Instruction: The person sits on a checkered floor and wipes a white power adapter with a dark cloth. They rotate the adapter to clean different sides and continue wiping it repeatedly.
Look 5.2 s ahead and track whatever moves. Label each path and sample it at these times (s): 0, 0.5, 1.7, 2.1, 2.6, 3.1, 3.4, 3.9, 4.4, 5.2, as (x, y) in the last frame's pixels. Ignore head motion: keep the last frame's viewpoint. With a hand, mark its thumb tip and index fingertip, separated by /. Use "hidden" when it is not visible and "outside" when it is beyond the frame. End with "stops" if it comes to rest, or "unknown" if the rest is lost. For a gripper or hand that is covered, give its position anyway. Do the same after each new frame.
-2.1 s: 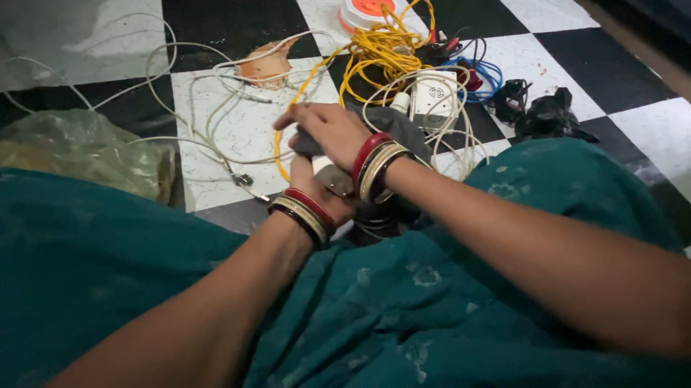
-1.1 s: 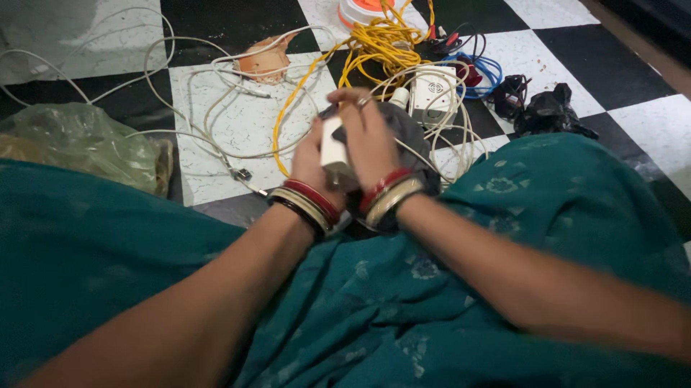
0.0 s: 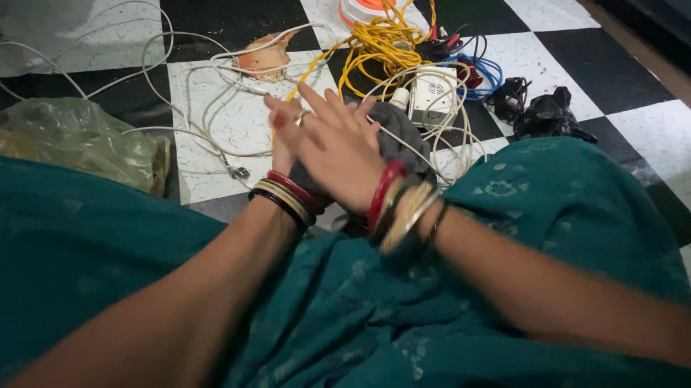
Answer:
white power adapter: (336, 160) (323, 161) (323, 183) (334, 165) (339, 151) (371, 158) (402, 140) (383, 166) (351, 144) hidden
dark gray cloth: (389, 145) (392, 145) (388, 142) (399, 152) (385, 176) (369, 197) (394, 195) (403, 160) (389, 159) (355, 187)
left hand: (291, 99)/(356, 95) (279, 107)/(350, 108) (267, 120)/(338, 124) (319, 95)/(355, 106) (338, 119)/(335, 116) (362, 90)/(380, 97) (426, 129)/(400, 101) (384, 128)/(384, 124) (337, 116)/(351, 110) (288, 119)/(319, 122)
right hand: (290, 132)/(284, 101) (309, 120)/(317, 77) (293, 127)/(299, 103) (345, 103)/(338, 106) (420, 116)/(399, 118) (387, 108)/(372, 116) (435, 80)/(407, 101) (429, 76)/(411, 90) (392, 138)/(399, 138) (290, 109)/(278, 104)

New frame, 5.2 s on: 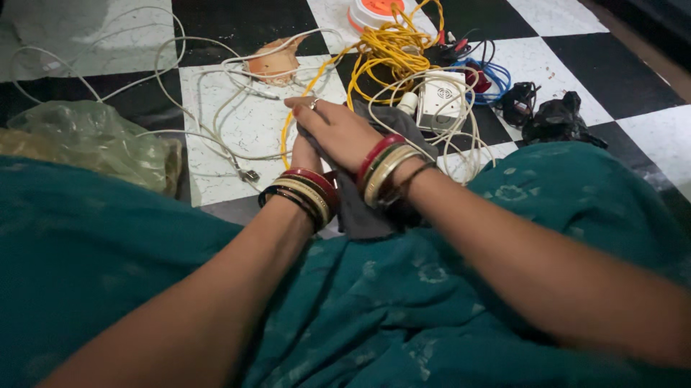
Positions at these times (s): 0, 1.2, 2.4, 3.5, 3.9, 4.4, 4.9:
dark gray cloth: (367, 189) (383, 188) (384, 173) (385, 187) (391, 185) (368, 188) (384, 188)
left hand: (303, 120)/(333, 124) (308, 121)/(350, 116) (279, 133)/(330, 127) (298, 112)/(369, 127) (288, 107)/(370, 127) (287, 117)/(342, 120) (277, 103)/(360, 114)
right hand: (306, 111)/(294, 105) (326, 118)/(318, 128) (317, 132)/(308, 140) (328, 101)/(325, 115) (342, 99)/(333, 96) (309, 96)/(314, 118) (326, 113)/(318, 100)

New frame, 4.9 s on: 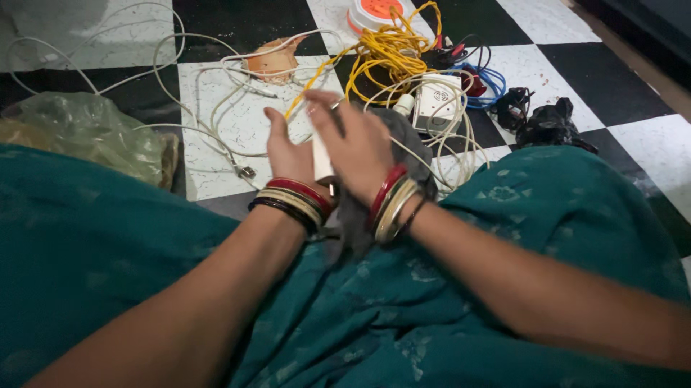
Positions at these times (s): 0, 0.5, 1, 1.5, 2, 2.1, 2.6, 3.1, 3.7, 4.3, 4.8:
white power adapter: (323, 157) (329, 164) (365, 173) (334, 141) hidden hidden hidden (306, 154) hidden hidden hidden
dark gray cloth: (373, 189) (373, 179) (377, 192) (387, 169) (351, 150) (348, 154) (350, 172) (352, 166) (353, 158) (359, 160) (366, 167)
left hand: (266, 104)/(349, 115) (278, 106)/(316, 95) (362, 115)/(384, 138) (290, 94)/(337, 109) (311, 111)/(339, 113) (308, 117)/(337, 120) (300, 131)/(324, 129) (290, 133)/(321, 132) (303, 111)/(333, 132) (294, 109)/(332, 123) (320, 105)/(345, 120)
right hand: (315, 114)/(307, 101) (314, 95)/(308, 109) (393, 108)/(395, 109) (396, 128)/(393, 117) (319, 144)/(325, 118) (324, 126)/(332, 105) (319, 147)/(318, 123) (328, 135)/(319, 136) (344, 118)/(340, 117) (327, 159)/(324, 140) (348, 136)/(346, 133)

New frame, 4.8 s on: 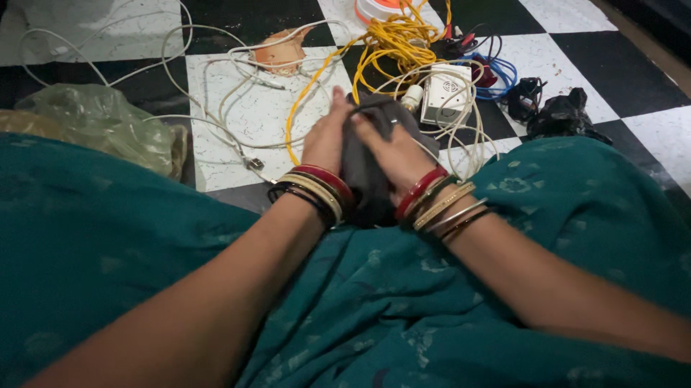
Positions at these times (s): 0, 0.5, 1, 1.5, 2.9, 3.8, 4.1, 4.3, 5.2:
white power adapter: hidden hidden (340, 134) (330, 125) (325, 130) (329, 158) (295, 136) (306, 120) (330, 156)
dark gray cloth: (373, 156) (369, 148) (376, 158) (370, 158) (377, 151) (356, 144) (348, 153) (363, 153) (372, 172)
left hand: (327, 92)/(352, 108) (326, 90)/(369, 104) (315, 84)/(344, 95) (307, 76)/(333, 87) (317, 114)/(349, 114) (295, 79)/(349, 88) (257, 95)/(311, 94) (272, 97)/(323, 97) (304, 115)/(343, 119)
right hand: (355, 124)/(353, 122) (356, 113)/(364, 103) (368, 130)/(365, 113) (339, 137)/(349, 113) (312, 129)/(320, 109) (333, 91)/(351, 107) (297, 134)/(303, 111) (314, 132)/(324, 117) (305, 106)/(335, 90)

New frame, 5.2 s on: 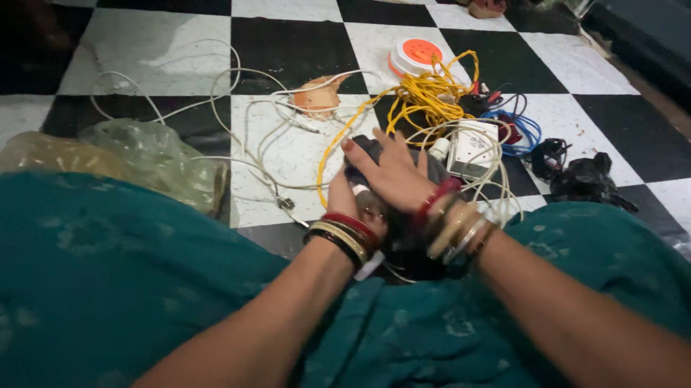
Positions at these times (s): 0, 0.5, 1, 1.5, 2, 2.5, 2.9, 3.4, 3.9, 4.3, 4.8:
white power adapter: (364, 195) (347, 182) (352, 180) (356, 177) (361, 175) (370, 171) (367, 168) (380, 192) (396, 183) (377, 195) (389, 186)
dark gray cloth: (405, 216) (404, 198) (407, 183) (414, 178) (418, 180) (414, 194) (431, 202) (415, 216) (414, 220) (414, 213) (413, 221)
left hand: (342, 155)/(378, 160) (330, 162)/(370, 155) (345, 149)/(371, 146) (348, 153)/(370, 150) (338, 150)/(349, 151) (343, 150)/(355, 147) (358, 151)/(352, 156) (385, 167)/(376, 173) (404, 164)/(378, 168) (366, 157)/(364, 171) (391, 146)/(373, 165)
right hand: (346, 149)/(373, 133) (349, 182)/(340, 156) (330, 154)/(328, 157) (355, 170)/(359, 152) (411, 140)/(434, 120) (414, 135)/(420, 115) (411, 174)/(412, 156) (414, 191)/(420, 179) (440, 173)/(416, 182) (405, 187)/(393, 169) (425, 170)/(407, 188)

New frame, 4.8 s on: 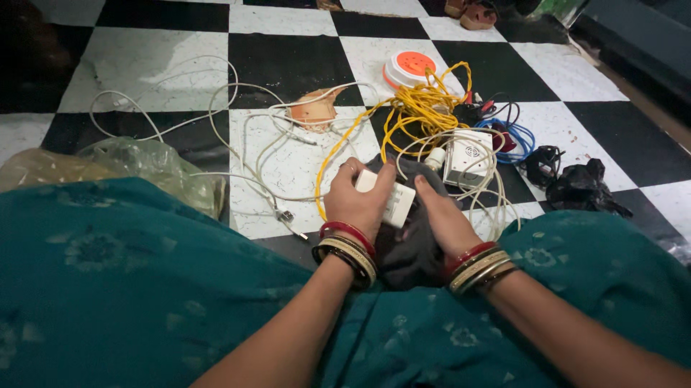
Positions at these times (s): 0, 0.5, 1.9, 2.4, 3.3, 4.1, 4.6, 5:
white power adapter: (389, 198) (366, 189) (406, 215) (374, 195) hidden hidden (365, 194) (365, 183)
dark gray cloth: (412, 232) (409, 232) (424, 238) (428, 218) (410, 219) (408, 224) (405, 219) (396, 217)
left hand: (390, 160)/(372, 179) (370, 173)/(371, 180) (397, 173)/(388, 185) (357, 175)/(355, 188) (365, 173)/(368, 182) (333, 168)/(369, 179) (342, 161)/(356, 184) (379, 160)/(368, 180)
right hand: (422, 182)/(406, 200) (404, 185)/(383, 172) (416, 177)/(403, 183) (381, 192)/(393, 185) (382, 177)/(395, 182) (362, 182)/(370, 175) (376, 167)/(377, 164) (393, 156)/(400, 157)

